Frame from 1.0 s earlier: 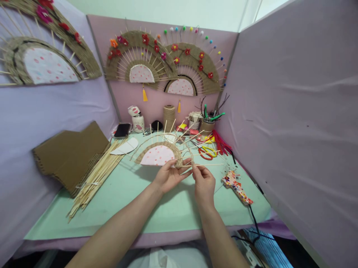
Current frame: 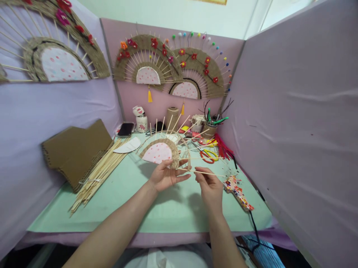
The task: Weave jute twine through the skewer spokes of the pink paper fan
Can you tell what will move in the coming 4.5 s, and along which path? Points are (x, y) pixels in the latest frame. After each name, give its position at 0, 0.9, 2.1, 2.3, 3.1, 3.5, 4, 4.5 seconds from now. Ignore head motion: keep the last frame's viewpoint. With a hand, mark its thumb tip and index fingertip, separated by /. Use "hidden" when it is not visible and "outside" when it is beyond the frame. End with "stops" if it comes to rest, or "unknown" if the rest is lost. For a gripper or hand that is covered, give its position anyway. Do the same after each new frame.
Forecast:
pink paper fan with skewer spokes: (159, 151) (168, 156) (156, 156) (145, 157) (130, 157) (144, 158) (131, 158) (126, 158)
strand of jute twine: (190, 164) (203, 168) (182, 161) (163, 160) (150, 162) (163, 155) (164, 147) (201, 116)
left hand: (173, 161)/(181, 158) (181, 172)/(195, 175) (165, 174)/(178, 174) (154, 176)/(167, 177) (139, 176)/(150, 178) (153, 180)/(166, 180) (130, 180)/(142, 182) (118, 184)/(129, 186)
right hand: (198, 172)/(196, 169) (201, 169)/(198, 170) (184, 175)/(181, 169) (185, 169)/(185, 172) (189, 164)/(190, 163) (182, 156)/(183, 157) (178, 145)/(178, 147) (208, 92)/(205, 96)

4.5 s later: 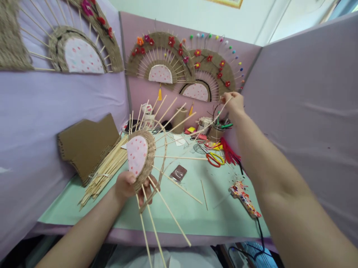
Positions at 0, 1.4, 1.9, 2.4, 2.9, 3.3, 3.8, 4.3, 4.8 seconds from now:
pink paper fan with skewer spokes: (140, 155) (143, 153) (144, 153) (143, 154) (151, 158) (161, 154) (166, 154) (152, 154) (145, 151)
strand of jute twine: (215, 119) (193, 142) (188, 162) (188, 162) (188, 162) (188, 156) (191, 156) (179, 167) (187, 165)
short wooden skewer piece: (204, 195) (204, 195) (202, 186) (235, 228) hidden hidden hidden hidden hidden
left hand: (133, 181)/(143, 184) (143, 174)/(153, 174) (143, 174)/(153, 175) (143, 176)/(154, 176) (149, 181)/(159, 187) (161, 178)/(169, 184) (163, 147)/(168, 147) (152, 150)/(158, 152) (145, 148)/(150, 147)
right hand: (222, 96)/(218, 99) (202, 139)/(201, 138) (206, 191)/(207, 195) (248, 239)/(228, 225) (188, 183)/(184, 161) (177, 165)/(173, 155) (182, 156)/(176, 151) (183, 165)/(184, 168) (188, 157)/(187, 159)

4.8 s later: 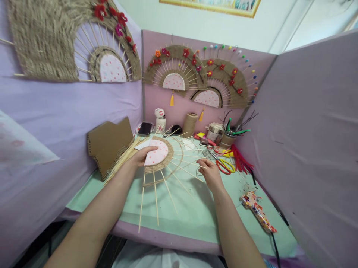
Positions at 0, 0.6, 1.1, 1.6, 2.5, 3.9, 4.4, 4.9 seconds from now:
pink paper fan with skewer spokes: (158, 152) (156, 150) (157, 151) (161, 155) (159, 159) (158, 162) (163, 168) (157, 164)
strand of jute twine: (199, 168) (203, 165) (204, 166) (199, 163) (200, 163) (201, 162) (201, 161) (207, 161)
left hand: (158, 149)/(162, 149) (156, 146)/(158, 145) (157, 148)/(160, 148) (162, 151)/(167, 152) (160, 155)/(164, 156) (162, 159)/(165, 159) (167, 164)/(169, 164) (162, 158)/(163, 159)
right hand: (198, 161)/(198, 162) (207, 159)/(207, 163) (208, 157)/(206, 161) (198, 160)/(197, 163) (199, 160)/(199, 163) (200, 159)/(199, 161) (201, 159)/(199, 160) (208, 157)/(208, 159)

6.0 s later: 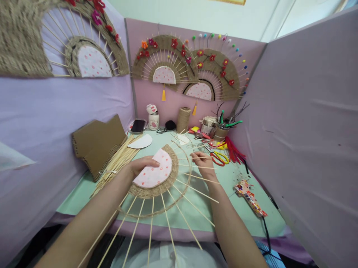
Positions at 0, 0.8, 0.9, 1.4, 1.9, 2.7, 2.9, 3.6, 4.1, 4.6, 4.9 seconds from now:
pink paper fan with skewer spokes: (156, 171) (163, 178) (162, 176) (159, 181) (158, 181) (157, 181) (157, 181) (157, 182) stops
strand of jute twine: (192, 155) (188, 156) (189, 156) (194, 155) (201, 154) (199, 151) (197, 152) (192, 148) (192, 143) (191, 145) (188, 144)
left hand: (159, 167)/(164, 166) (172, 155)/(176, 155) (173, 156)/(178, 154) (170, 160)/(176, 158) (170, 160)/(175, 158) (169, 161)/(175, 159) (168, 160)/(175, 158) (170, 159)/(176, 159) (171, 160)/(177, 161) stops
right hand: (192, 154)/(192, 157) (188, 155)/(187, 159) (189, 155)/(188, 158) (194, 152)/(194, 156) (205, 149)/(204, 151) (201, 142)/(200, 145) (197, 144)/(197, 147) (183, 139)/(186, 141) (189, 130)/(191, 133) (185, 133)/(188, 136) (184, 135)/(185, 137)

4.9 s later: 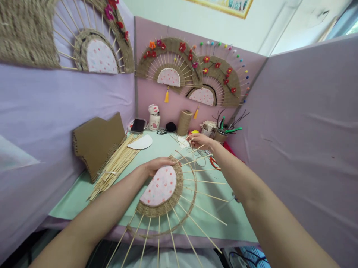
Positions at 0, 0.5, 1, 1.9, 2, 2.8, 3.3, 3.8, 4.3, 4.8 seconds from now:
pink paper fan with skewer spokes: (162, 187) (162, 189) (161, 188) (160, 187) (159, 187) (159, 188) (159, 188) (160, 186) (157, 189) (154, 190)
strand of jute twine: (191, 147) (185, 147) (175, 148) (184, 144) (184, 144) (189, 151) (181, 147) (181, 151) (181, 156) (179, 158)
left hand: (176, 164)/(181, 165) (178, 167)/(180, 168) (176, 168)/(180, 157) (174, 157)/(176, 152) (174, 157)/(176, 151) (174, 156)/(172, 153) (174, 154)/(172, 152) (172, 150)/(170, 149) (170, 148)/(171, 150) (170, 152)/(170, 151)
right hand: (187, 138)/(188, 141) (177, 143)/(180, 141) (164, 141)/(167, 140) (186, 139)/(187, 141) (186, 139)/(187, 141) (192, 147)/(192, 149) (183, 151)/(180, 148) unknown

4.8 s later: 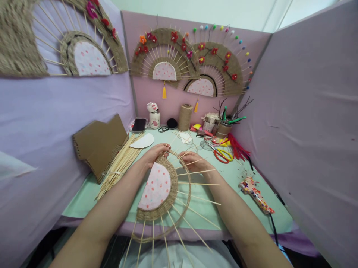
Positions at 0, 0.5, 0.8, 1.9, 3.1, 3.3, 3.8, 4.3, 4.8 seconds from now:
pink paper fan with skewer spokes: (157, 187) (157, 188) (157, 187) (158, 186) (155, 180) (154, 179) (152, 182) stops
strand of jute twine: (180, 154) (179, 155) (179, 154) (186, 149) (186, 152) (184, 153) (184, 153) (186, 151) (188, 152)
left hand: (170, 149)/(170, 148) (172, 150)/(171, 149) (172, 150)/(171, 150) (168, 145)/(166, 147) (158, 139)/(159, 142) (156, 139)/(159, 140) (160, 143)/(162, 144) stops
right hand: (182, 159)/(180, 158) (180, 159)/(181, 159) (181, 161)/(179, 159) (187, 156)/(186, 154) (187, 157)/(192, 158) (185, 161)/(188, 162) (186, 158)/(188, 159) (191, 151)/(191, 154) (199, 143)/(201, 148)

